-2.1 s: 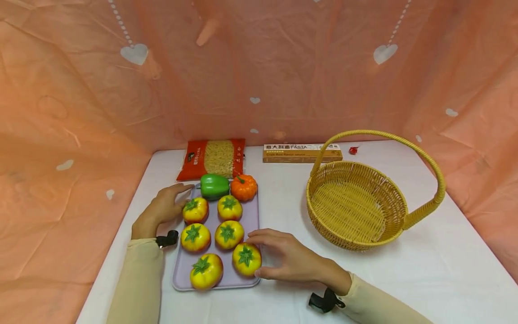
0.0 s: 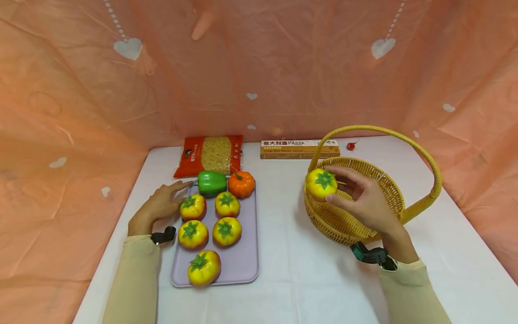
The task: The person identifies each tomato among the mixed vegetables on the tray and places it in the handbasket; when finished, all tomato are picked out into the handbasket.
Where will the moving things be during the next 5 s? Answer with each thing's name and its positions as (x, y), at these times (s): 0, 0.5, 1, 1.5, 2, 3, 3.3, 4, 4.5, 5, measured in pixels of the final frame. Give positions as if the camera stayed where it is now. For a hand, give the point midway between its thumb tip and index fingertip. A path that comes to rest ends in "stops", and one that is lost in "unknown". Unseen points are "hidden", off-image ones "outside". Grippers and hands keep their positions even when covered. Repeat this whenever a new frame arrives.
yellow-red tomato: (321, 184) (333, 180) (324, 205) (322, 206) (317, 209) stops
yellow-red tomato: (227, 231) (227, 231) (227, 231) (227, 231) (227, 231) (228, 234) (248, 222) (335, 207) (342, 216) (335, 214)
right hand: (323, 185) (332, 178) (322, 195) (307, 196) (248, 216) (227, 231) (248, 219) (337, 205) (345, 214) (335, 212)

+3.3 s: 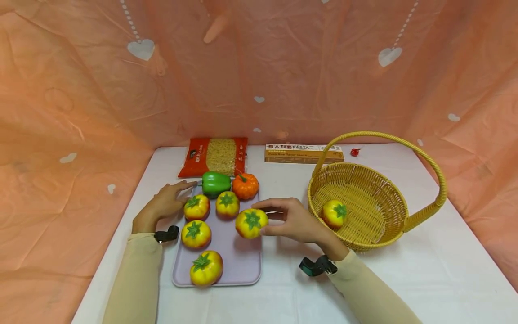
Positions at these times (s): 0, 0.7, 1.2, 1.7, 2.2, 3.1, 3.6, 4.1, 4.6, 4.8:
yellow-red tomato: (252, 223) (339, 212) (346, 221) (339, 218) (330, 215) stops
yellow-red tomato: (206, 268) (206, 268) (206, 268) (206, 268) (206, 268) (206, 268) (205, 268) (232, 245) (310, 215) (333, 215)
right hand: (252, 220) (342, 209) (349, 219) (339, 216) (309, 196) (211, 255) (203, 265) (232, 243) (311, 213) (336, 214)

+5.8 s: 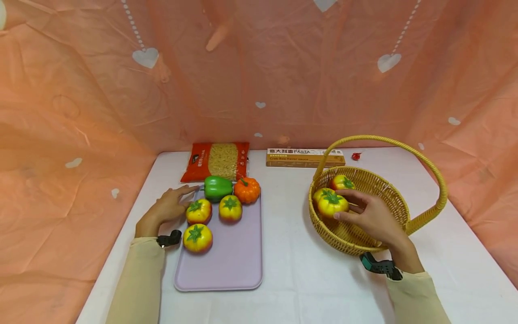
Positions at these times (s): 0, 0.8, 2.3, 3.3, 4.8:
yellow-red tomato: (333, 204) (354, 232) stops
yellow-red tomato: (197, 238) (197, 238) (197, 238) (199, 245) (330, 208)
right hand: (332, 206) (300, 202) (200, 233) (200, 242) (332, 205)

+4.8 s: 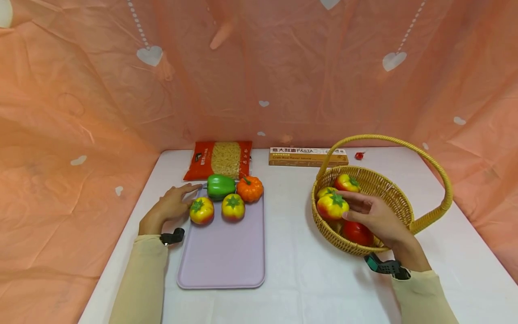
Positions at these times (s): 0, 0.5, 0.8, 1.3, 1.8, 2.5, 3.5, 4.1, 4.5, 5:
yellow-red tomato: (233, 207) (233, 207) (233, 207) (233, 207) (233, 207) (229, 215) (226, 219) (245, 215) (318, 193) (355, 201)
right hand: (335, 205) (332, 199) (330, 195) (281, 200) (237, 205) (225, 211) (223, 219) (243, 214) (316, 193) (356, 192)

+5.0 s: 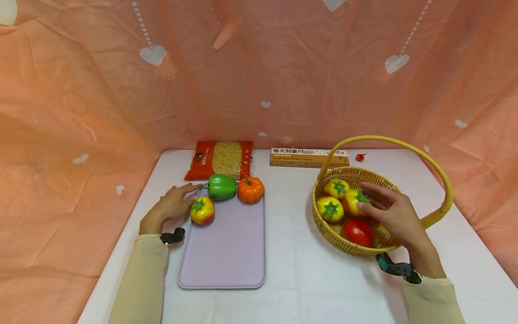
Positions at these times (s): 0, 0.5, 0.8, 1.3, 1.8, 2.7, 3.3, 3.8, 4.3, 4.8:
yellow-red tomato: (202, 212) (202, 212) (202, 212) (202, 212) (202, 212) (202, 211) (198, 219) (239, 221) (319, 210) (343, 215)
right hand: (357, 194) (350, 189) (325, 184) (253, 203) (215, 210) (198, 209) (194, 218) (238, 219) (319, 210) (342, 215)

